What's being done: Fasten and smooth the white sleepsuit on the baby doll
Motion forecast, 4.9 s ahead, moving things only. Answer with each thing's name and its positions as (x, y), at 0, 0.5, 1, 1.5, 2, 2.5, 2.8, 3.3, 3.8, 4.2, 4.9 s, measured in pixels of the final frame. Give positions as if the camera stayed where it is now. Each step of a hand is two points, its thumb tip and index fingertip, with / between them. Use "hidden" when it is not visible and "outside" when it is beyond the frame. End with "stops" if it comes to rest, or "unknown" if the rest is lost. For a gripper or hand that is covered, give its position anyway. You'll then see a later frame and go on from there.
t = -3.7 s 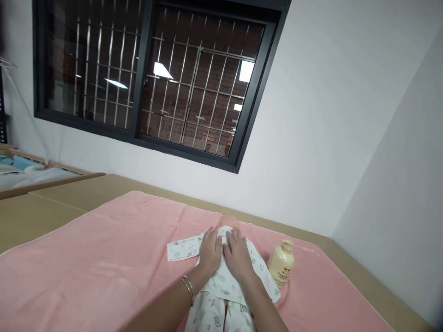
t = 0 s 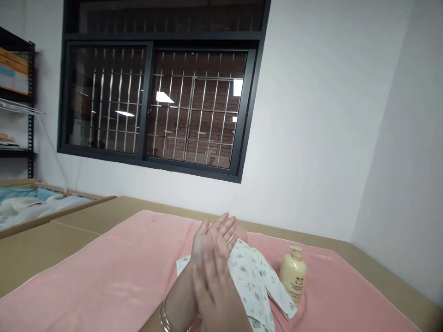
white patterned sleepsuit: (246, 281) (246, 281) (246, 281) (246, 281) (232, 302) (235, 303) (233, 301) (239, 305) (240, 300) (237, 295) (236, 293)
left hand: (214, 218)/(229, 214) (228, 226)/(247, 227) unknown
right hand: (183, 309)/(194, 262) (227, 256)/(230, 229) (223, 301)/(225, 243) (208, 315)/(209, 256) (227, 260)/(224, 251) (233, 261)/(232, 249) (234, 265)/(241, 251) (243, 252)/(240, 255) (239, 257)/(237, 245) (241, 257)/(241, 246) (244, 250)/(244, 251)

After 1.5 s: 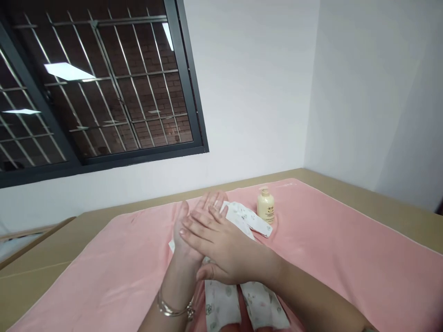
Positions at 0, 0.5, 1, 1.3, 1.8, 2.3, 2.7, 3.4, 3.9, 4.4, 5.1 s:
white patterned sleepsuit: (221, 295) (224, 248) (228, 247) (225, 247) (229, 247) (230, 243) (226, 241) (226, 240) (227, 243) stops
left hand: (187, 201)/(204, 191) (201, 201)/(204, 195) (207, 211)/(206, 205) (205, 211)/(205, 205) (220, 216)/(215, 203) (219, 215)/(217, 206) (219, 211)/(218, 206) (219, 209)/(215, 208) (217, 211)/(214, 212) (216, 211)/(219, 212) (214, 212)/(218, 214)
right hand: (191, 276)/(179, 231) (212, 221)/(208, 215) (218, 220)/(215, 211) (220, 222)/(223, 209) (224, 209)/(223, 212) (223, 214)/(219, 206) (225, 213)/(223, 205) (225, 207)/(226, 207) (224, 208)/(228, 212) stops

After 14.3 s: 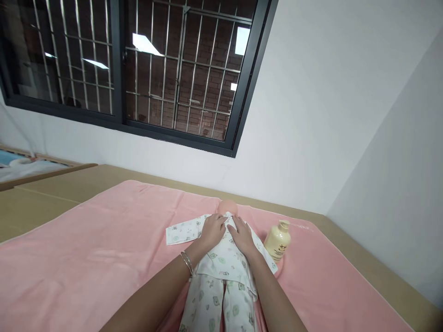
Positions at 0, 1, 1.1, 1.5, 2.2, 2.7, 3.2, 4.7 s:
white patterned sleepsuit: (224, 261) (223, 262) (223, 260) (223, 261) (221, 260) (220, 260) (229, 261) (242, 262)
left hand: (222, 223)/(228, 218) (219, 223)/(221, 218) (219, 222)/(220, 215) (220, 222)/(221, 221) (218, 218)/(215, 208) (217, 218)/(214, 209) (220, 219)/(220, 215) (193, 202)/(211, 197)
right hand: (230, 223)/(231, 215) (231, 224)/(233, 221) (231, 223)/(232, 218) (233, 223)/(233, 228) (226, 224)/(224, 217) (224, 226)/(226, 214) (245, 218)/(250, 208) (174, 312)/(193, 239)

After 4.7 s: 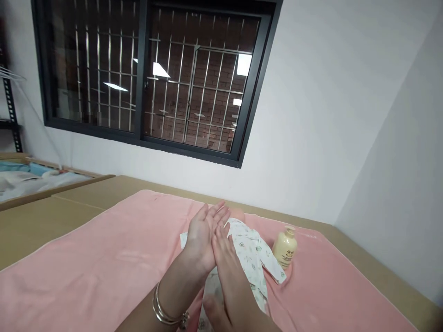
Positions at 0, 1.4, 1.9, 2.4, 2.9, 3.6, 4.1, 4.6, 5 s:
white patterned sleepsuit: (246, 266) (246, 266) (246, 266) (246, 266) (238, 262) stops
left hand: (213, 206)/(226, 203) (221, 203)/(242, 207) (222, 216)/(234, 218) (216, 211)/(220, 209) (229, 221)/(233, 223) (228, 224)/(231, 220) (228, 224)/(231, 221) (230, 229)/(230, 223) (231, 229)/(232, 224)
right hand: (207, 286)/(217, 233) (213, 279)/(221, 227) (222, 275)/(226, 228) (246, 230)/(251, 212) (239, 231)/(236, 225) (234, 226)/(237, 219) (236, 226)/(239, 222) (240, 231)/(242, 226) (239, 229)/(242, 227)

